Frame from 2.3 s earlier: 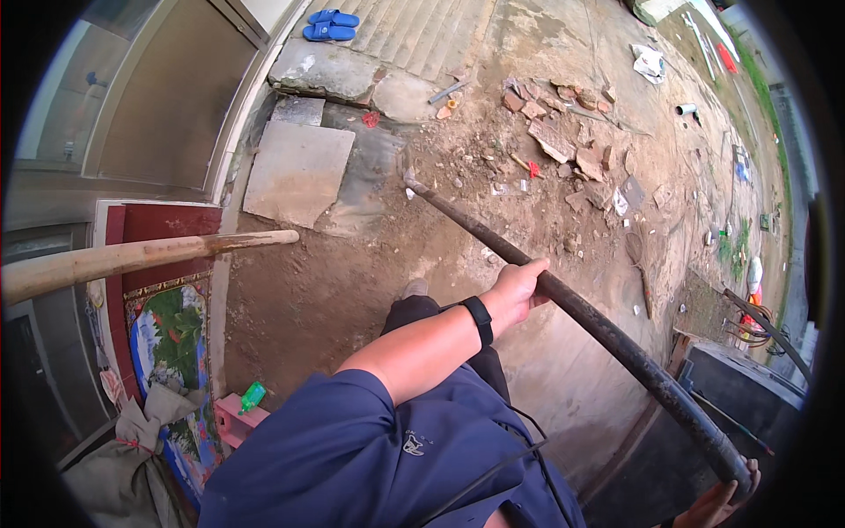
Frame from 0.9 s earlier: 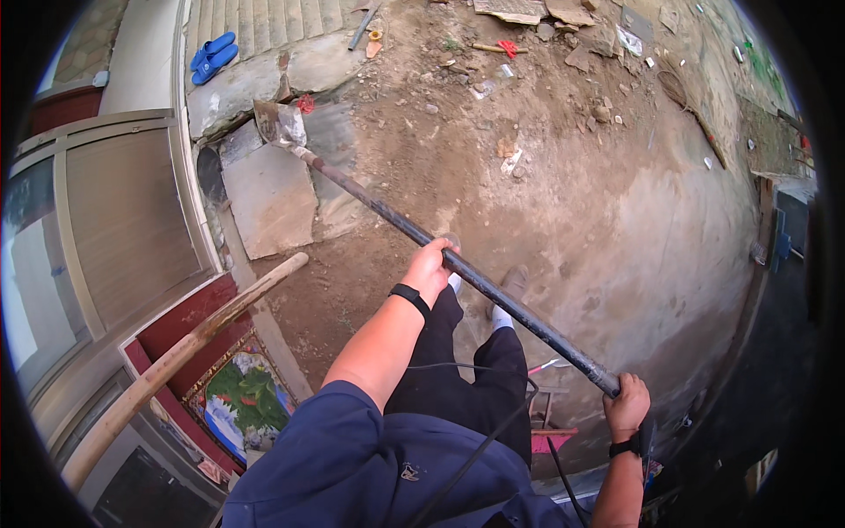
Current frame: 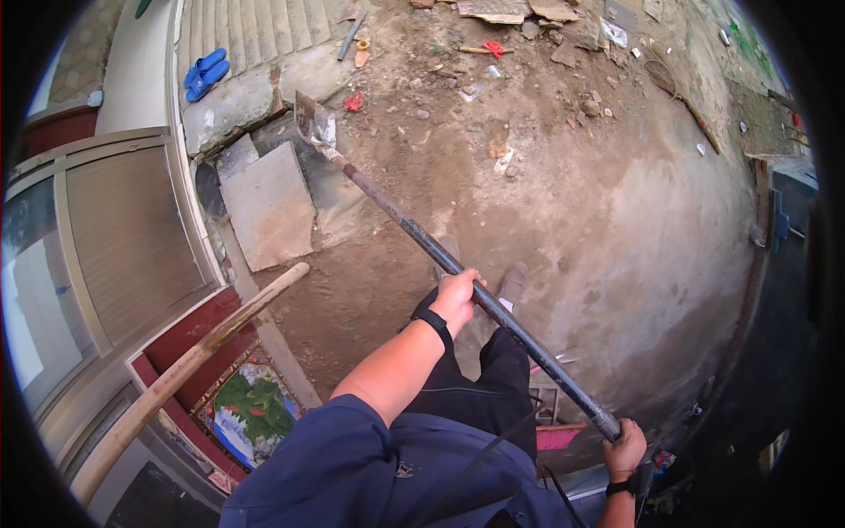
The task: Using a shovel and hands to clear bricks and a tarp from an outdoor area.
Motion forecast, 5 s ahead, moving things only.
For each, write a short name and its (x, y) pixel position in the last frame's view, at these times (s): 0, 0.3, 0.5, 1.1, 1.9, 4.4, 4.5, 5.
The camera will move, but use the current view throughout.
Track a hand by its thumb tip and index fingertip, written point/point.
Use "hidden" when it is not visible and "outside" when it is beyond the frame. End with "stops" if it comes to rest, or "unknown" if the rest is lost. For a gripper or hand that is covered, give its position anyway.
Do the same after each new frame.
long-handled metal shovel: (442, 256) (457, 258) (461, 270) (438, 320) (448, 380) (484, 418) (481, 456) (468, 438)
left hand: (478, 274)/(478, 275) (500, 290)/(500, 292) (507, 306)/(509, 310) (468, 334)/(467, 337) (447, 442)/(443, 442) (496, 434)/(493, 435) (491, 409)/(487, 411) (477, 406)/(474, 407)
right hand: (612, 443)/(622, 431) (609, 467)/(619, 457) (606, 490)/(618, 481) (514, 514)/(531, 504) outside unknown

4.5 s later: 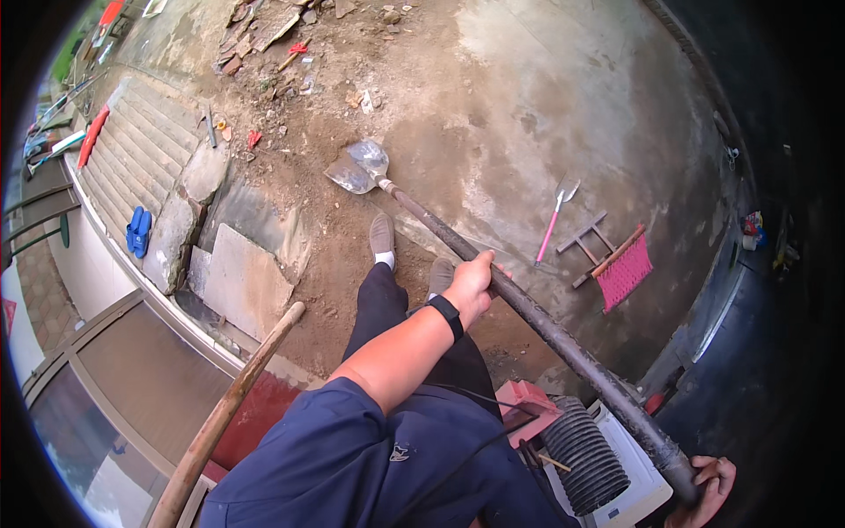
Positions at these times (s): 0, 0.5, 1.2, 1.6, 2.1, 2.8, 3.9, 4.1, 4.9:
long-handled metal shovel: (504, 284) (491, 291) (454, 299) (429, 289) (379, 248) (400, 271) (401, 279) (397, 274) (383, 251)
left hand: (493, 249)/(496, 256) (489, 265)/(491, 271) (477, 309)/(478, 314) (450, 302)/(450, 306) (404, 263)/(404, 269) (428, 294)/(428, 298) (429, 297)/(430, 303) (425, 289)/(427, 296) (411, 265)/(411, 271)
right hand: (714, 482)/(717, 462) (666, 473)/(664, 461) (584, 502)/(595, 485) (560, 497)/(563, 486) (523, 468)/(534, 457) (533, 486)/(536, 484) (539, 485)/(549, 475) (552, 481)/(553, 476) (533, 469)/(546, 461)

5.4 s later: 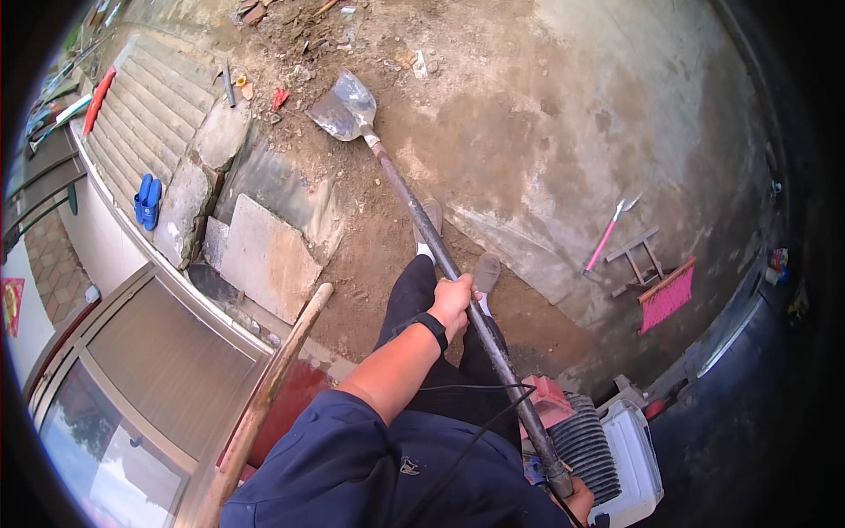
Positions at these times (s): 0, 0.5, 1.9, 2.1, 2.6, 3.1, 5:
long-handled metal shovel: (442, 257) (423, 248) (413, 236) (423, 256) (440, 271) (565, 237) (608, 187)
left hand: (470, 278)/(467, 282) (415, 204)/(417, 213) (403, 186)/(403, 195) (427, 223)/(428, 231) (476, 303)/(471, 307) (600, 296)/(591, 297) (410, 355)/(405, 352)
right hand: (554, 492)/(565, 487) (523, 447)/(533, 440) (514, 439)/(527, 429) (523, 466)/(534, 453) (530, 497)/(536, 490) (537, 467)/(548, 459) (431, 354)/(431, 356)

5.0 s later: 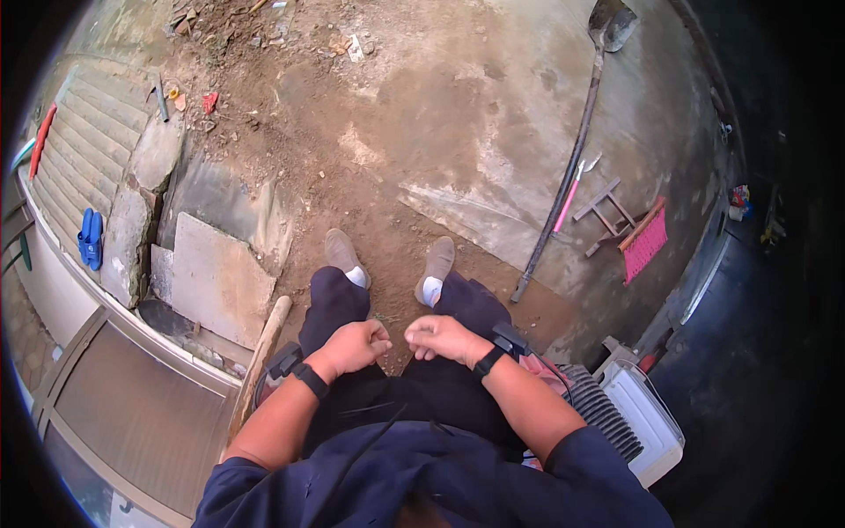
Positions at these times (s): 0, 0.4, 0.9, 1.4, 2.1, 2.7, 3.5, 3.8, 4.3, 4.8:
dirty grey tarp: (522, 106) (522, 106) (480, 99) (480, 90) (472, 93) (467, 88) (456, 93) stops
left hand: (391, 350)/(385, 348) (387, 241)/(381, 235) (380, 206)/(373, 202) (369, 164)/(372, 165) (354, 144)/(357, 140) (358, 152)/(360, 148) (356, 165)/(357, 163) (350, 156)/(353, 153) (339, 133)/(335, 125) (337, 154)/(333, 154)
right hand: (415, 344)/(415, 347) (429, 212)/(427, 218) (447, 209)/(439, 214) (445, 197)/(438, 199) (439, 192)/(431, 194) (442, 191)/(434, 197) (421, 176)/(410, 176) (414, 173)/(410, 170) (416, 172)/(410, 166) (409, 182)/(404, 177)

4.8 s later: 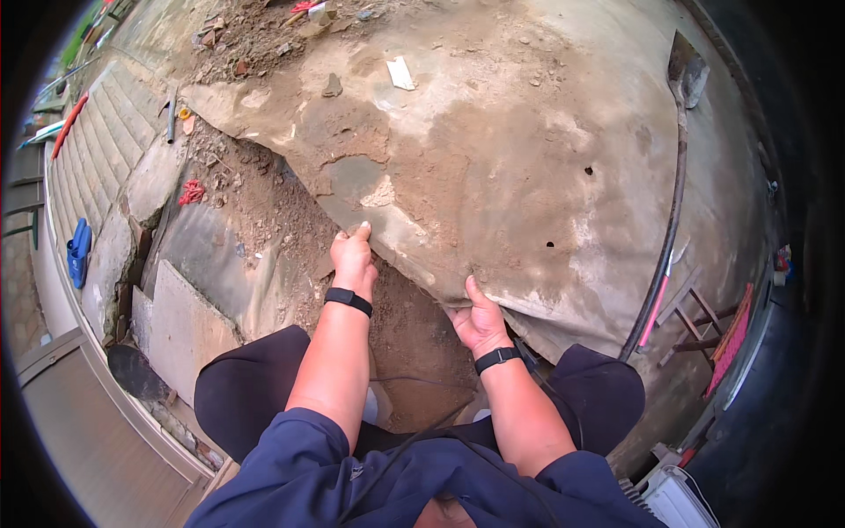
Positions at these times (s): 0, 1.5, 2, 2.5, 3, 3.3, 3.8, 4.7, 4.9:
long-handled metal shovel: (675, 218) (675, 218) (675, 218) (675, 218) (675, 218) (675, 218) (674, 251) (673, 227) (671, 223)
dirty grey tarp: (522, 152) (521, 163) (536, 172) (534, 174) (525, 173) (534, 175) (539, 187) (527, 170) (526, 165)
left hand: (365, 221)/(360, 221) (392, 209)/(379, 186) (402, 219)/(393, 206) (424, 238)/(412, 222) (392, 249)/(379, 244) (386, 240)/(386, 245) (388, 242)/(388, 248) (398, 214)/(399, 219) (400, 246)/(401, 258)
right hand: (471, 276)/(462, 267) (469, 280)/(459, 270) (459, 280)/(449, 272) (422, 302)/(414, 304) (563, 218)/(560, 211) (671, 260)/(664, 256) (604, 361)/(610, 360) (611, 359)/(627, 363) (618, 353)/(637, 355)

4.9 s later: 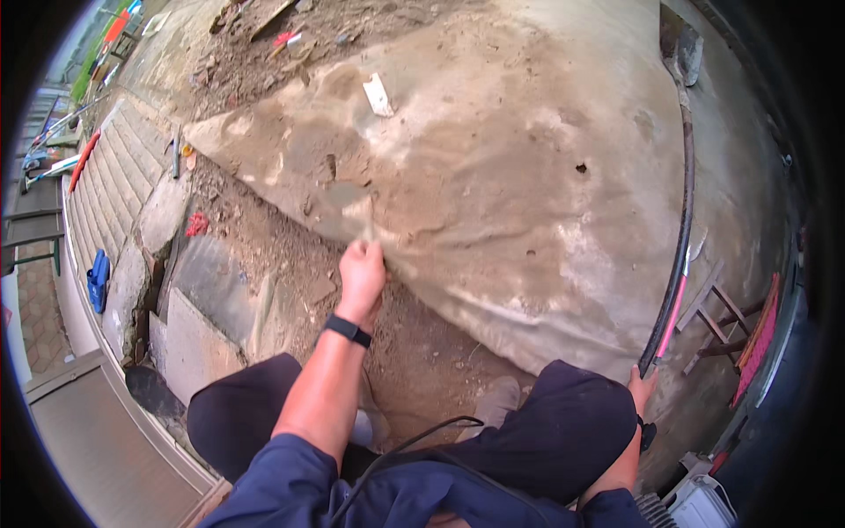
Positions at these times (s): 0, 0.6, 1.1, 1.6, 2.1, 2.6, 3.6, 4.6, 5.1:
long-handled metal shovel: (687, 218) (697, 212) (695, 214) (687, 231) (686, 233) (674, 224) (700, 232) hidden hidden
left hand: (388, 268)/(390, 280) (390, 260)/(393, 266) (384, 253)/(385, 263) (380, 252)/(379, 258) (388, 214)/(387, 220) (378, 258)/(380, 261) (392, 279)/(398, 283) outside unknown
right hand: (637, 368)/(659, 368) (641, 347)/(665, 343) (642, 354)/(665, 350) (634, 377)/(647, 383) (628, 381)/(642, 380) (610, 375)/(618, 374) (636, 394)/(638, 396) unknown

